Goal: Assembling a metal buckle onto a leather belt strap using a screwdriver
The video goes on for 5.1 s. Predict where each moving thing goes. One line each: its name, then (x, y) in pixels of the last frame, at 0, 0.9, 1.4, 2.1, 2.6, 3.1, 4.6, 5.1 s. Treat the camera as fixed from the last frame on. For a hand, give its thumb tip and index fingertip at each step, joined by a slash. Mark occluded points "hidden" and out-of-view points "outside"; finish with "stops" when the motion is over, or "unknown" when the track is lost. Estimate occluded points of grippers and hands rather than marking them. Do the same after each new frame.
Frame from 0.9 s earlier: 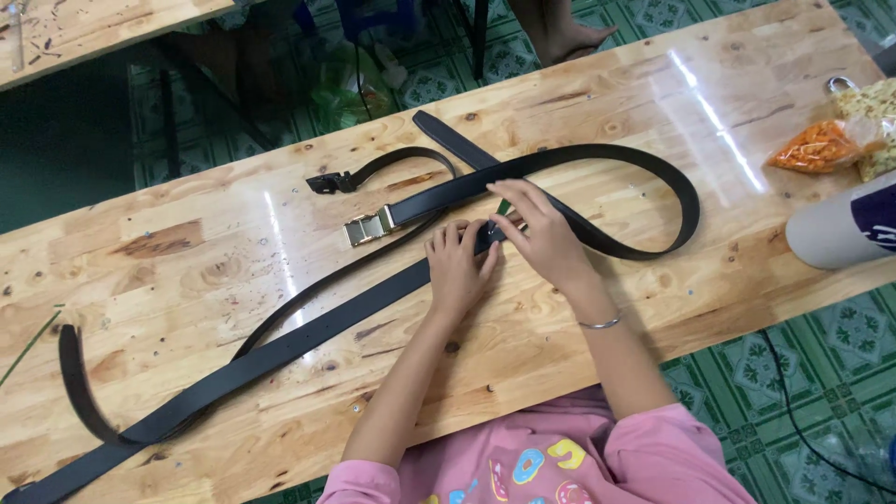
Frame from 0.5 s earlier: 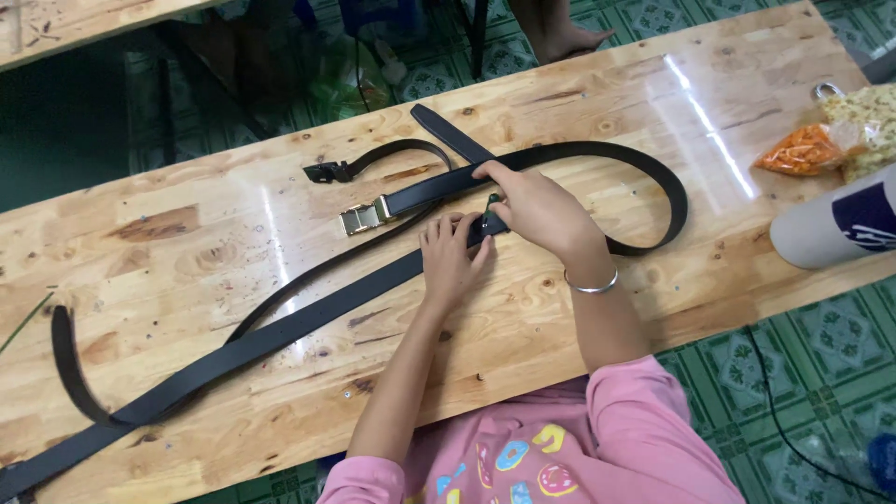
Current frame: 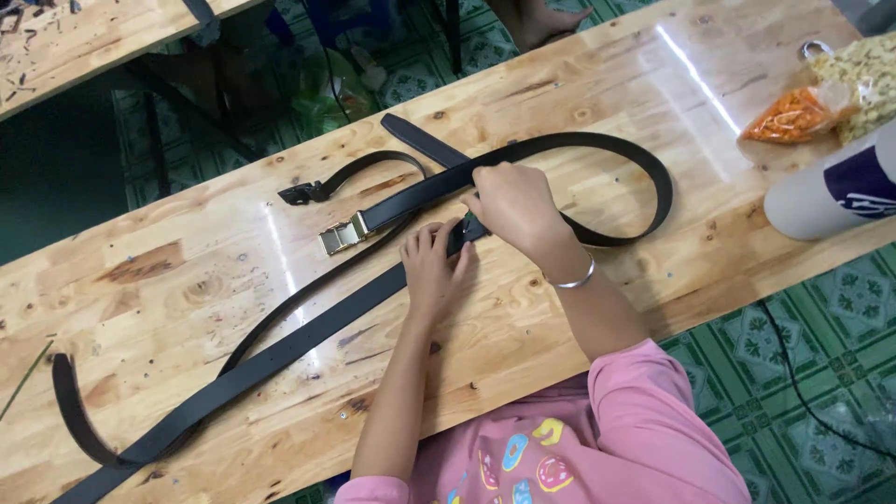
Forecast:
green-handled screwdriver: (472, 204) (459, 174) (431, 223) (442, 202) (446, 209) (455, 210) (424, 264) (416, 265)
black belt with gold buckle: (581, 139) (581, 139) (581, 139) (581, 139) (581, 139) (517, 154) (506, 147) (506, 148)
right hand: (473, 191)/(489, 201) (482, 166)/(478, 184) (451, 215)/(450, 223) (465, 206)/(466, 198) (462, 213)/(462, 204) (475, 214)/(472, 203) (431, 275)/(439, 268) (423, 277)/(428, 274)

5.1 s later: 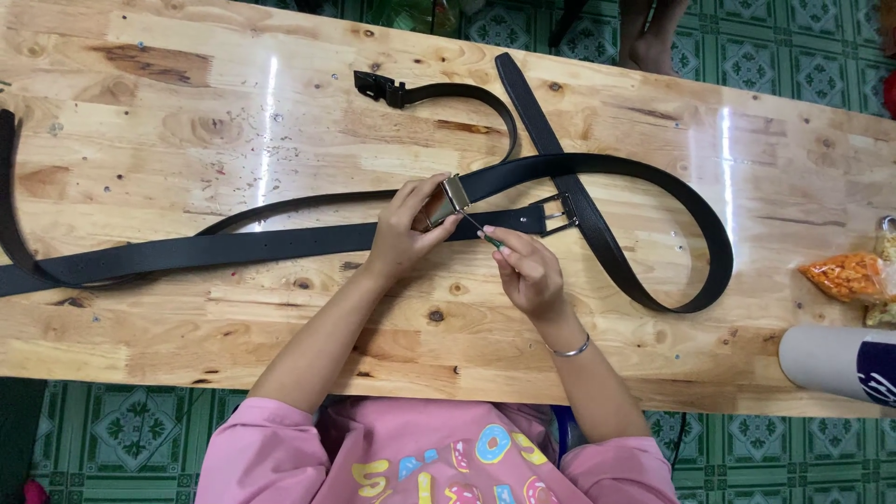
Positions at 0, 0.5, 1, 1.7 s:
right hand: (490, 254)/(499, 254) (493, 234)/(486, 217) (484, 239)/(483, 233) (479, 231)/(475, 242)

